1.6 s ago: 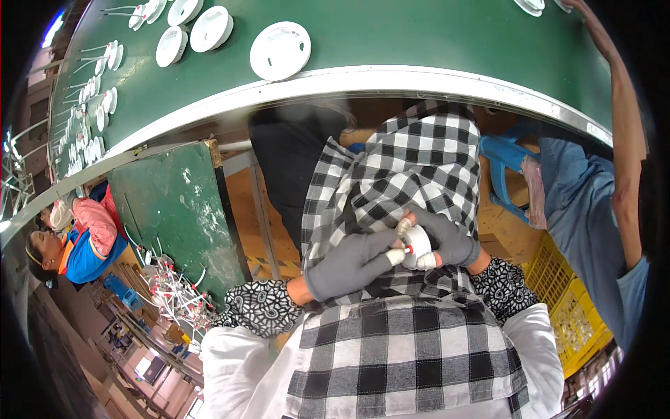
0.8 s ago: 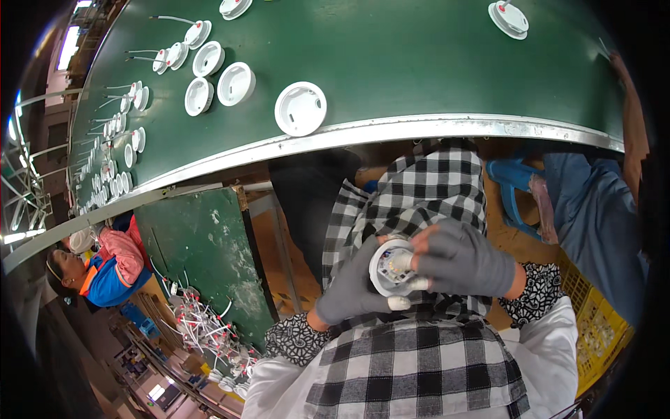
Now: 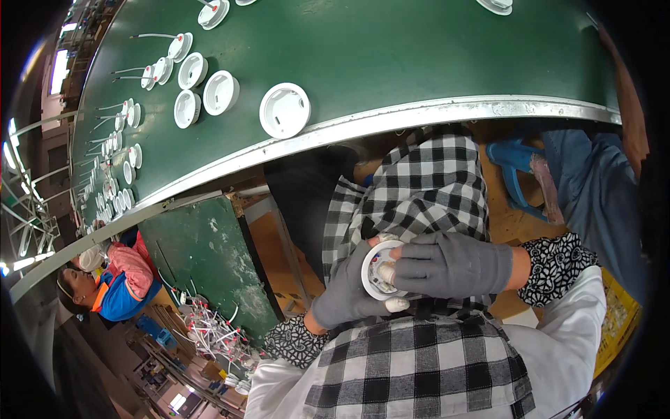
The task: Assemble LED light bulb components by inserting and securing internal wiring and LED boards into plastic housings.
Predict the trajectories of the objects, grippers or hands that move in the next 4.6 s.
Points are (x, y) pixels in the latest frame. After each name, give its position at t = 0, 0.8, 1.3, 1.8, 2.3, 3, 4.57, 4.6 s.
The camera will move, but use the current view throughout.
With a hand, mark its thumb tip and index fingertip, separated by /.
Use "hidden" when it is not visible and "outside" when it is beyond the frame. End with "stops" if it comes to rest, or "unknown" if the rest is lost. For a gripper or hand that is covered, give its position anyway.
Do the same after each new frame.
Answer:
white round lamp housing: (385, 270) (375, 265) (381, 265) (374, 268) (376, 261) outside outside outside
left hand: (405, 309)/(386, 238) (373, 255)/(379, 236) (403, 305)/(385, 236) (400, 302)/(371, 240) (402, 289)/(379, 232) (316, 137)/(274, 100) (208, 319)/(189, 316) (204, 322)/(186, 320)
right hand: (413, 281)/(400, 274) (391, 273)/(385, 245) (379, 264)/(374, 252) (377, 268)/(364, 244) (377, 263)/(369, 244) (456, 1)/outside (272, 93)/(265, 86) (272, 93)/(266, 86)

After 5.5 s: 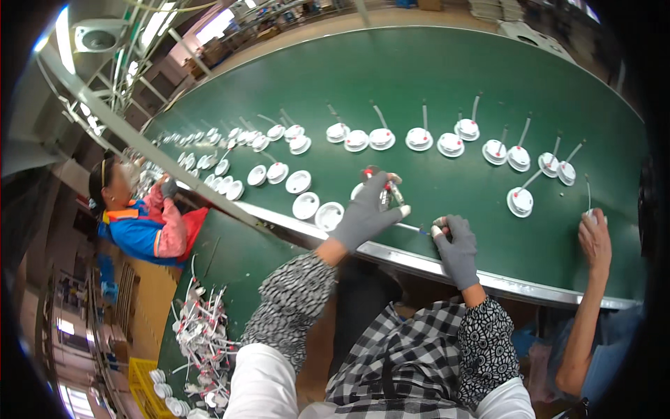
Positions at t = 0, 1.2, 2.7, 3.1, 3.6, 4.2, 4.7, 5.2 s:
white round lamp housing: (359, 193) (359, 193) (359, 193) (359, 193) (360, 194) (454, 284) (447, 329) (392, 302)
LED board with white cable: hidden (469, 183) (478, 295) (499, 298) (489, 300) (451, 312) (479, 293) (506, 334)
LED board with white cable: (385, 194) (416, 205) stops
left hand: (402, 211)/(393, 185) (442, 182)/(442, 170) (399, 301)/(401, 290) (377, 299)/(383, 293) (353, 186)/(353, 179) (437, 287)/(440, 288) (437, 349)/(450, 304) (408, 323)/(391, 278)
right hand: (435, 232)/(439, 229) (466, 225)/(466, 212) (478, 292)/(470, 306) (508, 290)/(498, 297) (493, 294)/(483, 309) (433, 308)/(451, 298) (475, 290)/(468, 286) (495, 331)/(497, 321)

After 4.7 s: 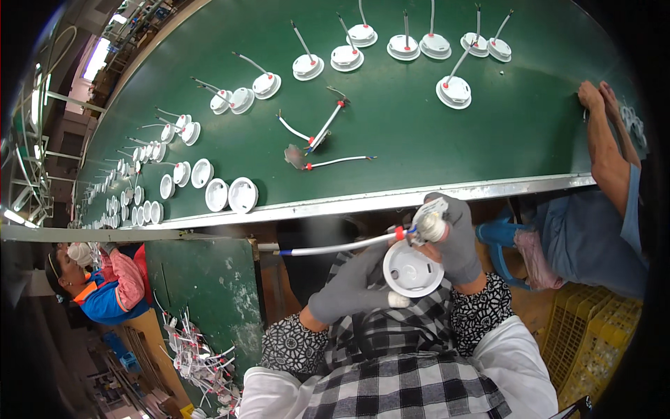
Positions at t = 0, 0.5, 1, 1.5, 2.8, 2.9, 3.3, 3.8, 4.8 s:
white round lamp housing: (412, 268) (336, 257) (330, 260) (334, 267) (354, 280) (359, 287) (358, 299) (364, 303) (386, 327)
LED board with white cable: (430, 220) (487, 255) (446, 268) (397, 282) (354, 294) (358, 298) (359, 312) (376, 309) hidden
left hand: (407, 302)/(403, 238) (364, 278)/(321, 237) (355, 277)/(308, 238) (351, 278)/(318, 252) (357, 293)/(340, 263) (346, 287)/(336, 264) (337, 321)/(342, 297) (347, 329)/(352, 321) (373, 339)/(380, 340)
right hand: (422, 220)/(413, 216) (471, 255)/(469, 242) (431, 271)/(427, 274) (392, 293)/(389, 280) (359, 300)/(373, 236) (352, 319)/(358, 252) (359, 328)/(367, 265) (382, 337)/(382, 262) (397, 351)/(376, 319)

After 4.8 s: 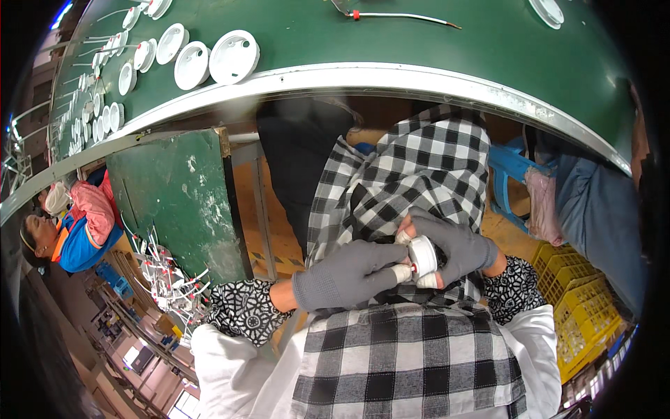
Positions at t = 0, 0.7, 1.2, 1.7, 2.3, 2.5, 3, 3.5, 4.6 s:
white round lamp housing: (422, 257) (427, 231) (435, 260) (447, 264) (458, 261) (449, 266) (433, 246) (432, 250) (436, 241)
LED board with white cable: hidden hidden (407, 255) (406, 265) (407, 269) (407, 271) (396, 248) (396, 250) (400, 240)
left hand: (405, 272)/(408, 271) (405, 266)/(403, 221) (403, 299)/(402, 220) (389, 303)/(398, 225) (398, 270)/(403, 224) (395, 259)/(398, 234) (400, 256)/(399, 212) (407, 290)/(397, 218) (410, 273)/(396, 209)
right hand: (423, 286)/(401, 239) (407, 256)/(407, 210) (430, 269)/(422, 266) (431, 291)/(420, 282) (427, 260)/(414, 258) (421, 253)/(402, 245) (407, 247)/(391, 240) (395, 252)/(380, 225) (399, 238)/(385, 211)

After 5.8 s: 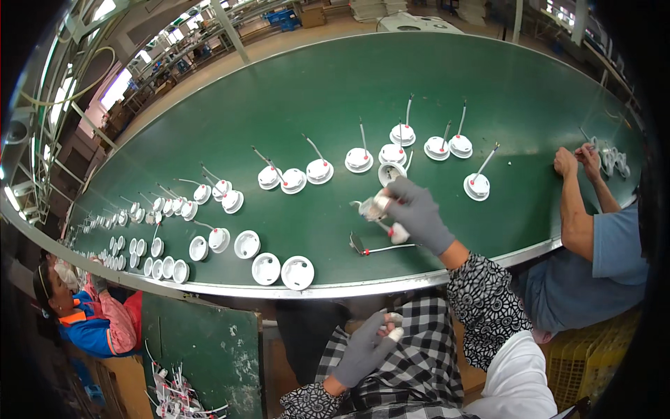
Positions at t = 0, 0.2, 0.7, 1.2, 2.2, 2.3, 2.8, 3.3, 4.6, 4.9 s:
white round lamp housing: (297, 272) (297, 272) (297, 272) (297, 272) (297, 272) (297, 272) (319, 264) (384, 318) (335, 329) (335, 329)
LED board with white cable: (375, 207) (391, 191) (407, 270) (401, 319) (436, 300) (482, 256) (446, 267) (422, 294) (411, 347) (387, 355)
LED board with white cable: (398, 233) (383, 250) stops
left hand: (399, 334)/(397, 320) (384, 326)/(384, 316) (381, 303)/(383, 288) (378, 352)/(388, 345) (354, 374)/(363, 362) (332, 334)/(339, 326) (312, 260)/(318, 246) (375, 334)/(379, 302) (354, 346)/(318, 317) (343, 341)/(319, 320)
right hand: (379, 206)/(376, 197) (400, 182)/(391, 182) (407, 258)/(399, 267) (399, 324)/(395, 329) (436, 299)/(441, 312) (475, 262)/(470, 271) (443, 264)/(436, 272) (405, 303)/(413, 289) (393, 356)/(399, 346) (378, 361)/(381, 354)

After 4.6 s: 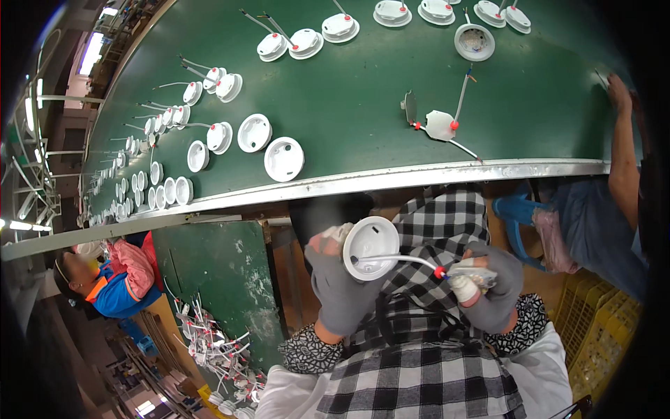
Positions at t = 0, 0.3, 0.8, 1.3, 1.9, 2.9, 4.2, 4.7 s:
white round lamp housing: (371, 248) (374, 248) (396, 253) (402, 259) (407, 274) (413, 307) (399, 310) (404, 313)
LED board with white cable: (473, 277) (441, 286) (399, 275) (385, 274) (389, 284) hidden (399, 312) (401, 317)
left hand: (392, 262)/(344, 226) (379, 256)/(347, 233) (388, 269)/(357, 244) (389, 277)/(357, 244) (366, 297)/(368, 269) (400, 323)/(407, 320) (400, 343)/(400, 293) (403, 345)/(402, 296)
right hand: (450, 289)/(457, 273) (430, 296)/(431, 281) (397, 289)/(398, 263) (387, 293)/(402, 244) (389, 311)/(405, 238) (418, 334)/(405, 292) (420, 322)/(412, 312) (421, 332)/(415, 324)

